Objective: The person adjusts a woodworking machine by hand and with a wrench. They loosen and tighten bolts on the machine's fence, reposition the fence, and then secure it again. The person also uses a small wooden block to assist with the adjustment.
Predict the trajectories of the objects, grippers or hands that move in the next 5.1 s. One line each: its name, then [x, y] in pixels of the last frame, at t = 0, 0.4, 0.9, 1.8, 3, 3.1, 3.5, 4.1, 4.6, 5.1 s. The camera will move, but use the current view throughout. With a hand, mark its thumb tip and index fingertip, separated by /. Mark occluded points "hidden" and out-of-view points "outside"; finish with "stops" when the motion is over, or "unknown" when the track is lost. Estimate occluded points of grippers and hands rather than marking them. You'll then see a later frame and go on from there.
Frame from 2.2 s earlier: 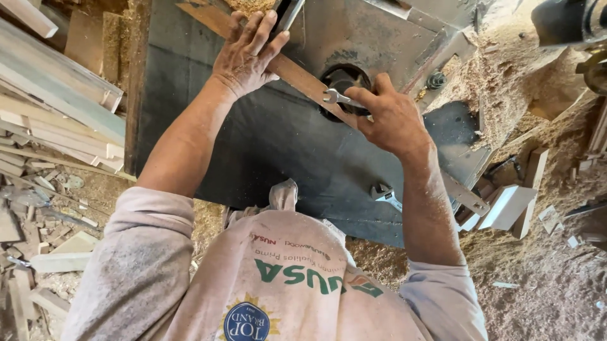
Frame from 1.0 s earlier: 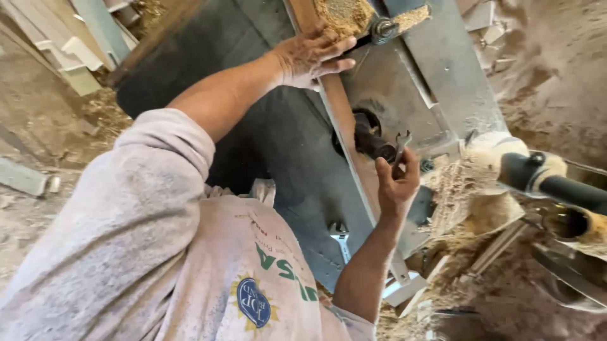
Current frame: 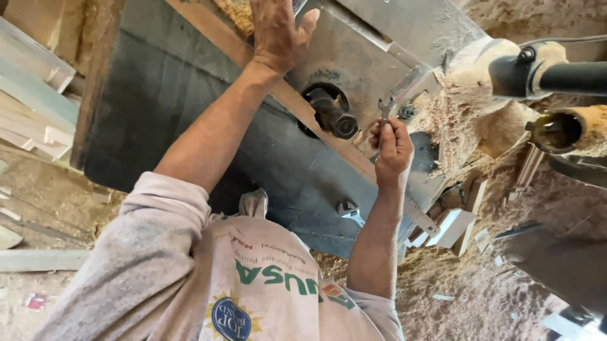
small open-end wrench: [385, 117] [386, 52] outside outside outside [316, 5] outside outside [318, 4] outside
left hand: [317, 6]/outside [299, 10]/outside [308, 3]/outside outside outside outside outside outside outside outside
right hand: [388, 126]/[378, 120] [381, 60]/[375, 55] outside outside outside/[320, 5] [315, 10]/[318, 18] [333, 7]/[326, 15] outside [317, 13]/[318, 18] outside

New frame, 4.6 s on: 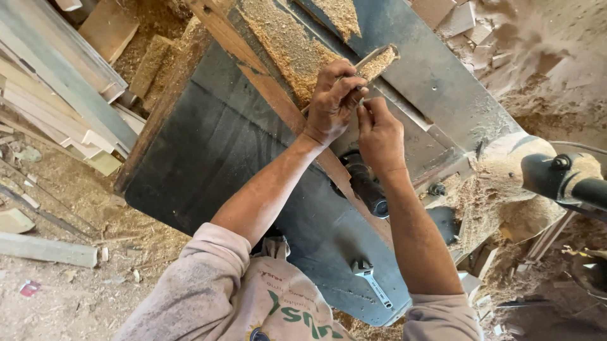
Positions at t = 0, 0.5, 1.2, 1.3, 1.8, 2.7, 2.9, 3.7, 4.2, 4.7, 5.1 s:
small open-end wrench: [363, 102] [380, 92] [369, 94] [357, 107] [379, 95] [363, 106] [363, 108] [377, 81] [361, 105] [377, 95] [376, 84]
left hand: [366, 90]/[365, 80] [371, 95]/[359, 67] [367, 87]/[366, 77] [366, 89]/[365, 79] [370, 93]/[358, 66] [365, 91]/[365, 80] [366, 93]/[363, 82] [369, 95]/[363, 72] [367, 92]/[367, 85] [370, 97]/[360, 70] [367, 93]/[363, 74]
right hand: [361, 110]/[361, 113] [381, 98]/[377, 92] [367, 104]/[362, 102] [358, 112]/[357, 112] [381, 98]/[376, 100] [361, 109]/[360, 117] [362, 113]/[359, 120] [377, 84]/[370, 81] [361, 106]/[357, 114] [379, 102]/[377, 103] [379, 87]/[373, 85]

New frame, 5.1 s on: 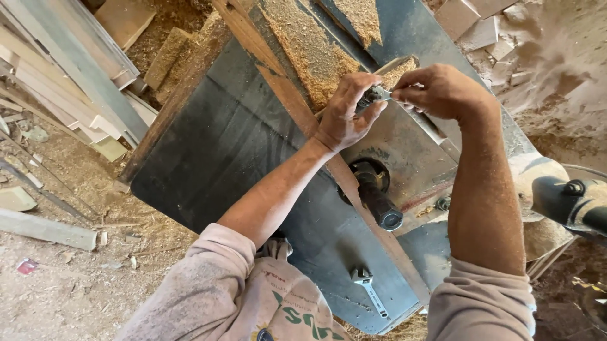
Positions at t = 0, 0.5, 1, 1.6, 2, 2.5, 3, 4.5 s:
small open-end wrench: [395, 93] [380, 109] [393, 112] [394, 91] [390, 95] [380, 112] [388, 113] [388, 100]
left hand: [384, 102]/[382, 81] [383, 100]/[383, 93] [387, 106]/[380, 79] [385, 99]/[382, 79] [384, 100]/[384, 92] [383, 103]/[382, 93] [386, 105]/[378, 81] [382, 98]/[381, 94]
right hand: [397, 96]/[391, 94] [377, 116]/[375, 123] [393, 116]/[391, 118] [396, 92]/[392, 92] [391, 102]/[389, 97] [381, 114]/[377, 121] [390, 116]/[388, 121] [386, 102]/[390, 100]

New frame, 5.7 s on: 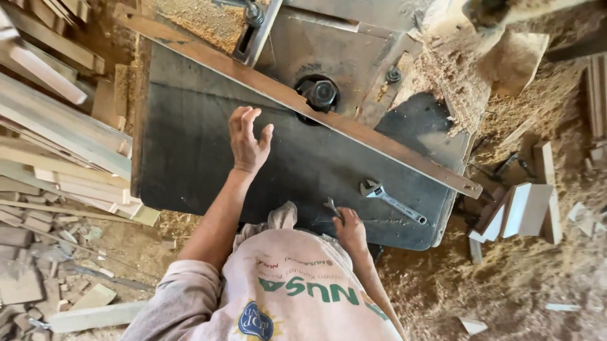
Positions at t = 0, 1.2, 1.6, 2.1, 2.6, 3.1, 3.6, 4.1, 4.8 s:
small open-end wrench: [336, 211] [346, 214] [349, 211] [352, 213] [393, 166] [432, 123] [433, 123] [437, 134] [437, 134]
left hand: [271, 123]/[261, 111] [343, 93]/[326, 77] [340, 94]/[325, 77] [343, 97]/[326, 78] [296, 133]/[279, 120] [297, 139]/[275, 132] [297, 141]/[275, 132] [289, 134]/[269, 125] [295, 125]/[271, 113]
right hand: [337, 218]/[338, 209] [354, 220]/[351, 211] [360, 216]/[355, 208] [363, 217]/[358, 210] [447, 138]/[447, 131] [434, 135]/[438, 124] [433, 132]/[438, 123] [383, 210]/[391, 196] [402, 196]/[399, 190]

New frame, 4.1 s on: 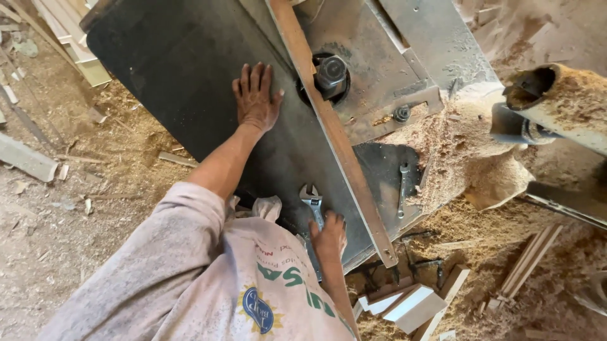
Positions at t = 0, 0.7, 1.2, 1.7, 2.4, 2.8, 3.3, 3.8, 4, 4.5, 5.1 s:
large adjustable wrench: [319, 218] [335, 217] [473, 142] [485, 112] [465, 120] [461, 119] [465, 117] [457, 119] [452, 123] [439, 150] [413, 206]
left hand: [281, 89]/[270, 65] [293, 82]/[280, 55] [296, 85]/[281, 56] [285, 79]/[281, 58] [294, 85]/[280, 56] [299, 88]/[282, 55] [311, 110]/[285, 57] [310, 112]/[287, 55] [311, 112]/[287, 54] [311, 82]/[309, 39] [339, 88]/[345, 56]
right hand: [309, 221]/[326, 214] [333, 217]/[334, 211] [475, 135]/[473, 127] [481, 113]/[480, 106] [464, 118]/[462, 111] [458, 117]/[454, 114] [462, 112]/[460, 106] [455, 118]/[456, 109] [448, 117]/[448, 110] [427, 143]/[428, 150] [410, 194]/[408, 196]

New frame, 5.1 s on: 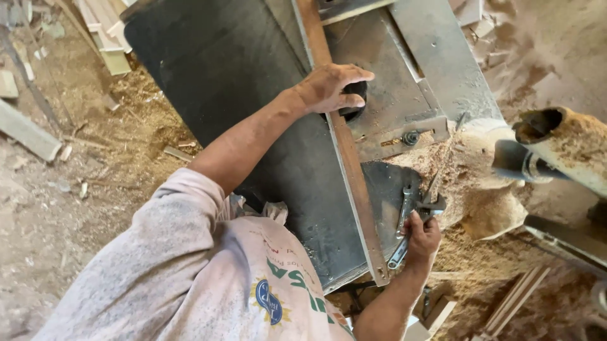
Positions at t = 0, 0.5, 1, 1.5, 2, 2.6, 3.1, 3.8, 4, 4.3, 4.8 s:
large adjustable wrench: [416, 227] [413, 218] [417, 218] [431, 180] [458, 155] [462, 136] [455, 143] [443, 160] [423, 162] [411, 168] [426, 215]
left hand: [363, 104]/[372, 76] [362, 103]/[370, 76] [362, 109]/[360, 70] [377, 161]/[380, 140] [375, 158]/[375, 145] [378, 157]/[375, 146] stops
right hand: [416, 214]/[414, 216] [409, 202]/[407, 216] [398, 207]/[412, 211] [424, 166]/[425, 166] [441, 151]/[436, 147] [439, 137]/[438, 130] [435, 145]/[437, 139] [422, 150]/[423, 158] [414, 149]/[412, 163] [409, 153]/[409, 167] [437, 198]/[433, 203]

